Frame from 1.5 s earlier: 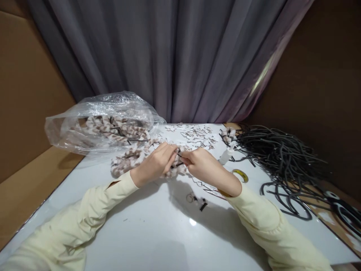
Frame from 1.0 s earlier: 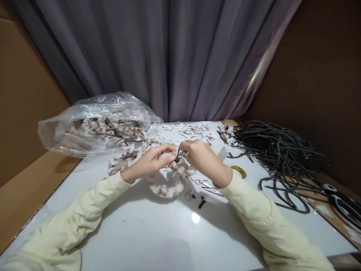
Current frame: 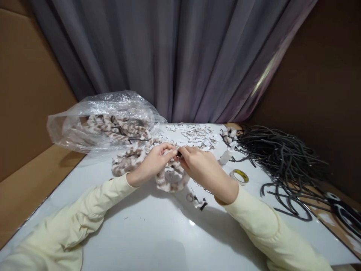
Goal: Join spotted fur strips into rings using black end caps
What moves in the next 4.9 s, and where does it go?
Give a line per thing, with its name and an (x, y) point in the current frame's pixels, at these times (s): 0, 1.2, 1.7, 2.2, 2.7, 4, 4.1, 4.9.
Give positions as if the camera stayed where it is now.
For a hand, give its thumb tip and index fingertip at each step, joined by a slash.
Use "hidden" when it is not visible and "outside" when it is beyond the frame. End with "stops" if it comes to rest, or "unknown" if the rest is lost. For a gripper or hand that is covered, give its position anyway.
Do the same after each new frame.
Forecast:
spotted fur ring with black ends: (172, 175) (169, 167) (171, 165) (176, 170) (170, 181) (171, 164) (170, 163) (176, 168)
left hand: (179, 150)/(179, 153) (175, 145)/(172, 151) (174, 146)/(173, 145) (179, 157)/(182, 157) (180, 156)/(180, 158) (173, 144)/(174, 148) (174, 144)/(174, 146) (171, 154)/(179, 156)
right hand: (180, 159)/(182, 157) (172, 158)/(169, 162) (172, 152)/(178, 165) (185, 165)/(186, 174) (194, 159)/(188, 163) (174, 155)/(174, 162) (172, 154)/(173, 162) (195, 163)/(191, 166)

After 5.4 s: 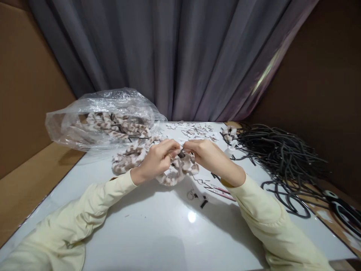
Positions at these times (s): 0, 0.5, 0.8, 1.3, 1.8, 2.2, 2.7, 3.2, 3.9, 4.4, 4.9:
spotted fur ring with black ends: (174, 169) (176, 170) (173, 169) (169, 162) (171, 160) (173, 160) (176, 162) (170, 169) (171, 166) stops
left hand: (175, 150)/(179, 153) (171, 152)/(184, 153) (175, 147)/(179, 148) (172, 140)/(173, 143) (173, 141)/(174, 143) (170, 145)/(176, 145) (169, 154)/(175, 158) (170, 150)/(176, 153) (171, 144)/(173, 149) (171, 149)/(167, 151) (171, 153)/(165, 151)
right hand: (195, 152)/(191, 157) (193, 154)/(189, 160) (190, 147)/(176, 144) (172, 156)/(179, 162) (174, 149)/(174, 156) (175, 153)/(175, 163) (186, 158)/(182, 158) (188, 153)/(181, 154) (186, 151)/(172, 142) (178, 152)/(174, 149) (177, 154)/(171, 146)

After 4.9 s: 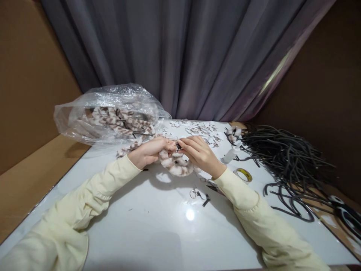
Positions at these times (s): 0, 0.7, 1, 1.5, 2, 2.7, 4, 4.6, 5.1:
spotted fur ring with black ends: (177, 162) (176, 162) (176, 162) (175, 161) (174, 163) (175, 165) (176, 181) (181, 175) (183, 176)
left hand: (176, 151)/(170, 148) (179, 147)/(175, 149) (180, 147)/(172, 148) (177, 146)/(169, 145) (178, 148)/(169, 148) (177, 147)/(171, 150) (178, 166)/(172, 175) (176, 176)/(183, 171) (175, 176)/(185, 172)
right hand: (182, 151)/(176, 144) (182, 152)/(177, 143) (182, 152)/(179, 142) (182, 153)/(176, 141) (183, 152)/(176, 142) (183, 151)/(177, 145) (185, 166)/(181, 157) (188, 176)/(187, 160) (188, 179)/(193, 162)

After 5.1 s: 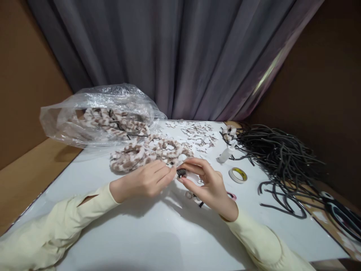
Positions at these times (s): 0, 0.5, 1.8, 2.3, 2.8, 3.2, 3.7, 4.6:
spotted fur ring with black ends: (177, 178) (170, 186) (169, 191) (172, 187) (173, 186) (173, 185) (175, 191) (170, 192)
left hand: (169, 178)/(179, 174) (168, 176)/(175, 178) (172, 181)/(161, 193) (172, 179)/(166, 190) (172, 177)/(166, 188) (171, 176)/(167, 185) (173, 182)/(167, 192) (174, 180)/(162, 189)
right hand: (182, 181)/(187, 163) (182, 184)/(183, 169) (183, 185)/(174, 178) (193, 187)/(179, 185) (189, 188)/(178, 188) (181, 186)/(178, 169) (182, 184)/(173, 178) (185, 182)/(173, 174)

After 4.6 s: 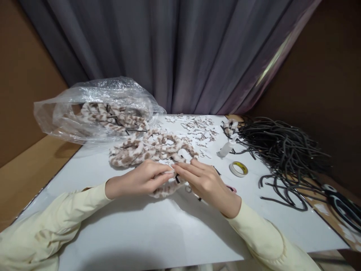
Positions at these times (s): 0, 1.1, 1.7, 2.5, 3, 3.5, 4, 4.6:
spotted fur ring with black ends: (169, 186) (181, 181) (166, 188) (170, 188) (178, 185) (177, 186) (172, 189) (171, 193)
left hand: (173, 174)/(161, 184) (172, 179)/(172, 184) (183, 177)/(174, 181) (183, 171)/(176, 178) (181, 164)/(174, 174) (177, 174)/(178, 178) (175, 170)/(177, 169) (174, 174)/(182, 172)
right hand: (184, 176)/(173, 169) (181, 173)/(178, 166) (183, 178)/(174, 178) (188, 177)/(178, 174) (191, 175)/(182, 176) (186, 177)/(176, 176) (191, 178)/(182, 174) (192, 179)/(184, 176)

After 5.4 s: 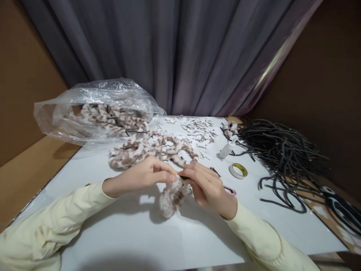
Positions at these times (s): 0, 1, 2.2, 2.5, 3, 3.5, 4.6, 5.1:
spotted fur ring with black ends: (174, 196) (166, 204) (166, 184) (167, 188) (165, 188) (182, 184) (175, 188) (180, 194)
left hand: (178, 179)/(180, 184) (179, 184)/(166, 191) (174, 163)/(163, 171) (176, 166)/(165, 175) (176, 169)/(163, 178) (177, 180)/(175, 189) (193, 179)/(185, 180) (194, 180)/(196, 193)
right hand: (190, 180)/(179, 177) (184, 183)/(180, 182) (202, 165)/(204, 164) (180, 179)/(173, 173) (188, 174)/(179, 174) (193, 177)/(189, 183) (193, 179)/(184, 180) (192, 182)/(189, 174)

